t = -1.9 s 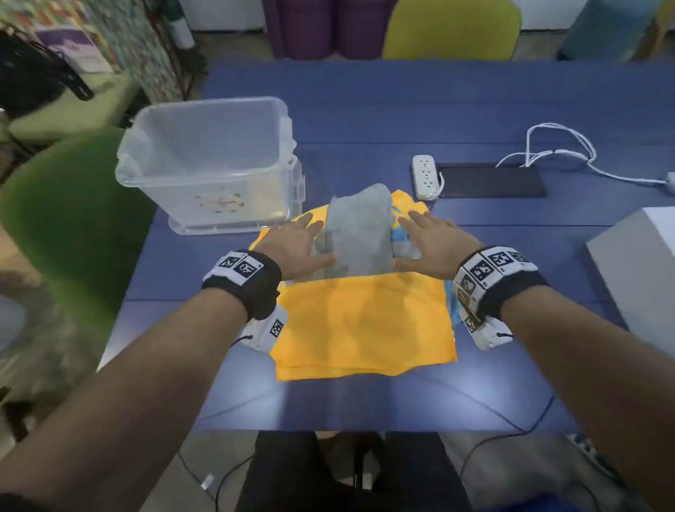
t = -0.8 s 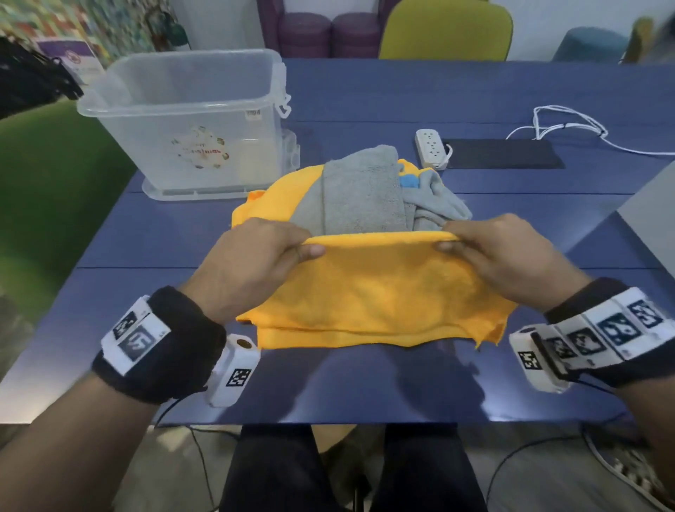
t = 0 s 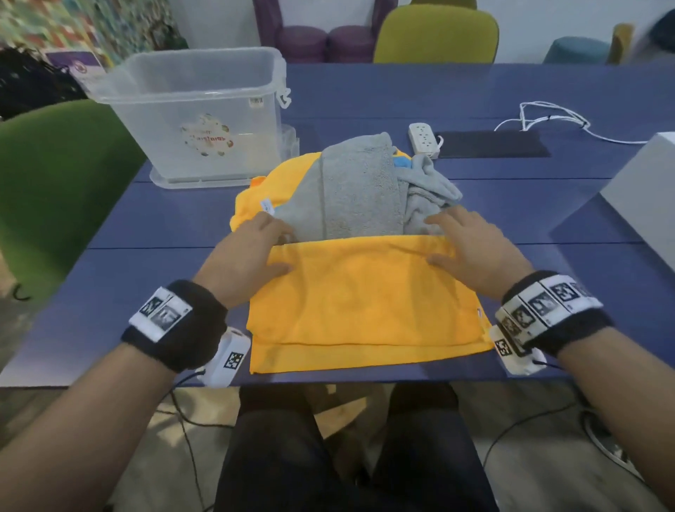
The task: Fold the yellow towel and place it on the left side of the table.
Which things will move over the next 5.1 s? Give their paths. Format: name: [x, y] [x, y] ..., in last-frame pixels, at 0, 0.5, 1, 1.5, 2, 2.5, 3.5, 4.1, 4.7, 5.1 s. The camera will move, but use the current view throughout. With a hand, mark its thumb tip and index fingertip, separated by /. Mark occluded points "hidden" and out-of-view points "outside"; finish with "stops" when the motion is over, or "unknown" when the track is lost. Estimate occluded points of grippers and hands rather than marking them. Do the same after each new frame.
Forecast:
yellow towel: [364, 299] [362, 297] [363, 297] [369, 299] [370, 304] [367, 309] [366, 309] [373, 317] [369, 338] [369, 341]
left hand: [291, 267]/[290, 238] [283, 350]/[290, 323] [263, 329]/[263, 326] [268, 327]/[264, 319] [286, 374]/[275, 369] [272, 353]/[256, 375] [278, 372]/[278, 339] [254, 341]/[263, 338] [254, 308]/[241, 340] [261, 310]/[246, 328]
right hand: [429, 257]/[428, 228] [465, 353]/[462, 333] [468, 322]/[473, 323] [498, 308]/[487, 301] [491, 327]/[495, 307] [479, 331]/[489, 334] [467, 360]/[471, 332] [501, 345]/[504, 339] [481, 310]/[496, 330] [479, 317]/[493, 321]

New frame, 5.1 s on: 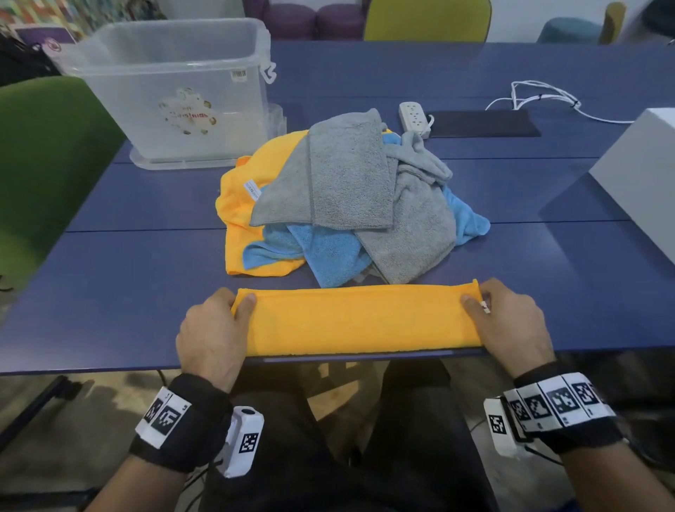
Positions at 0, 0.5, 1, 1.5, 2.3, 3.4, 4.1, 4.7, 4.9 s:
yellow towel: [359, 320] [356, 321] [354, 319] [354, 319] [354, 319] [366, 316] [406, 312] stops
left hand: [248, 290]/[234, 309] [243, 296]/[224, 316] [330, 324]/[327, 293] [262, 315]/[244, 286] [263, 323]/[225, 349] [261, 292]/[246, 300] [384, 307]/[372, 290] [366, 312]/[358, 274] [370, 319]/[364, 277]
right hand: [467, 295]/[482, 298] [465, 296]/[480, 292] [343, 330]/[339, 294] [439, 312]/[448, 280] [344, 327]/[350, 290] [324, 333]/[318, 296] [359, 288]/[367, 303] [370, 301]/[370, 285] [375, 305]/[376, 291]

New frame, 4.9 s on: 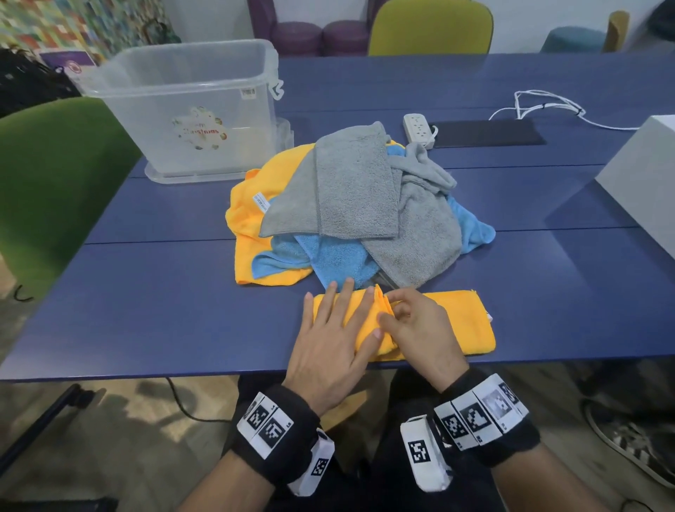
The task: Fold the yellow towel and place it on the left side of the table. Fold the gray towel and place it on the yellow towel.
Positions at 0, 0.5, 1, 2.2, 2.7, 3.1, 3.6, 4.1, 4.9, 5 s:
yellow towel: [406, 321] [406, 325] [405, 325] [333, 321] [316, 315] [158, 264] [114, 305] [74, 290] outside outside
gray towel: [344, 185] [344, 185] [344, 185] [344, 185] [344, 185] [344, 185] [344, 185] [344, 185] [344, 185] [349, 161]
left hand: [376, 327]/[369, 286] [383, 337]/[378, 296] [384, 338]/[378, 296] [320, 314]/[317, 318] [326, 308]/[312, 313] [152, 295]/[161, 253] [182, 329]/[180, 289] [131, 319]/[140, 282] [306, 205]/[317, 180] [310, 202]/[330, 180]
right hand: [381, 314]/[382, 300] [455, 310]/[493, 308] [457, 309]/[474, 307] [338, 332]/[330, 299] [329, 331]/[329, 286] [296, 343]/[301, 290] [192, 333]/[192, 290] [153, 323]/[150, 282] [327, 229]/[340, 203] [324, 235]/[335, 197]

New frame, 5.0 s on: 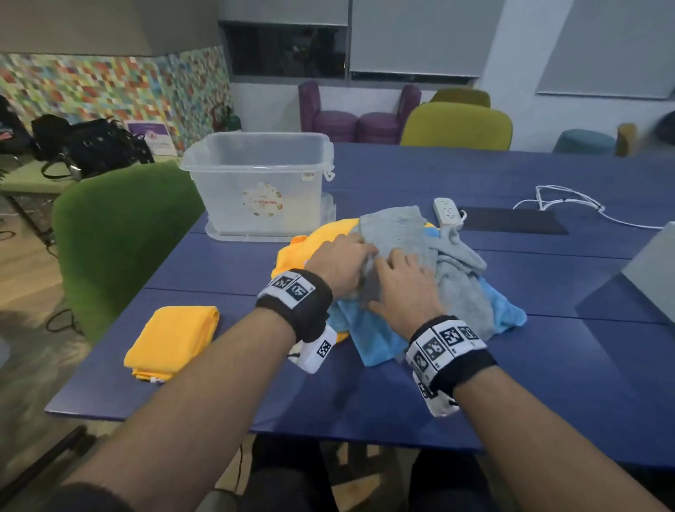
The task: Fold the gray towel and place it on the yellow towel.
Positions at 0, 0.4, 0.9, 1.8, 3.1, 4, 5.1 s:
gray towel: [392, 239] [391, 241] [402, 237] [394, 237] [376, 342] [371, 348] [345, 330]
left hand: [356, 272]/[374, 254] [350, 257]/[376, 250] [379, 238]/[379, 225] [348, 146]/[323, 164] [314, 240]/[304, 250] [367, 235]/[372, 254] [346, 202]/[336, 211]
right hand: [366, 303]/[379, 269] [382, 284]/[381, 277] [465, 192]/[453, 180] [577, 127]/[557, 127] [428, 238]/[437, 242] [375, 241]/[366, 244] [378, 237]/[388, 235]

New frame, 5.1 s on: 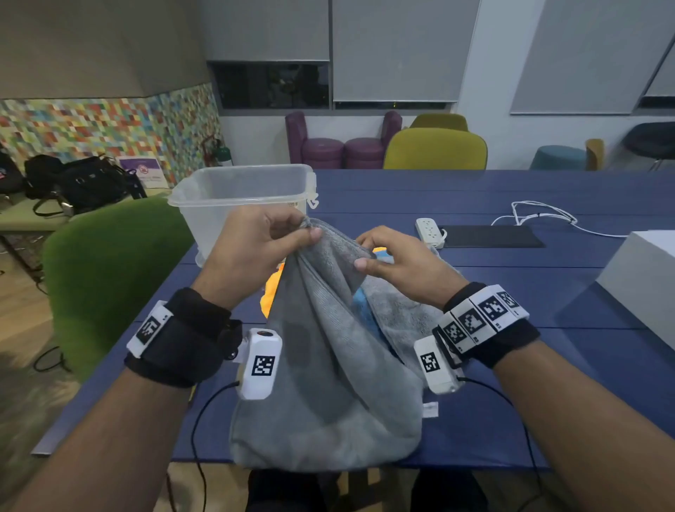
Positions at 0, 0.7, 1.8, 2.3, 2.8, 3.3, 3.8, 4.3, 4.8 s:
gray towel: [327, 354] [329, 272] [340, 302] [370, 296] [370, 325] [365, 374] [366, 372] [365, 371] [367, 392]
left hand: [320, 233]/[312, 242] [264, 180]/[271, 186] [341, 201]/[336, 200] [327, 313]/[308, 316] [270, 313]/[253, 322] [271, 338]/[268, 329] [270, 334]/[257, 335] [283, 354]/[257, 327] [268, 398]/[254, 351]
right hand: [355, 263]/[364, 260] [394, 173]/[390, 165] [333, 191]/[337, 195] [417, 144]/[420, 156] [481, 252]/[483, 261] [462, 316]/[466, 323] [464, 314]/[466, 320] [447, 350]/[458, 332] [458, 392]/[471, 347]

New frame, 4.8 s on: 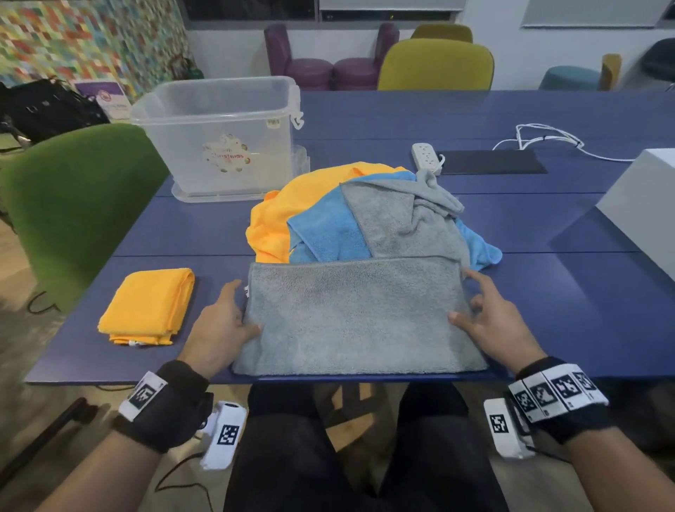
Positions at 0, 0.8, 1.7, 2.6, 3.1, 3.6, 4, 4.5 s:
gray towel: [359, 317] [360, 333] [362, 338] [362, 336] [362, 335] [362, 335] [362, 335] [370, 335]
left hand: [259, 325]/[242, 281] [269, 383]/[289, 363] [260, 318]/[246, 338] [265, 307]/[244, 318] [340, 336]/[342, 305] [303, 330]/[293, 299] [265, 314]/[235, 300] [272, 332]/[247, 347]
right hand: [449, 314]/[465, 270] [461, 383]/[430, 355] [455, 314]/[466, 328] [443, 307]/[471, 322] [348, 339]/[340, 307] [432, 343]/[442, 312] [385, 339]/[395, 300] [327, 347]/[331, 314]

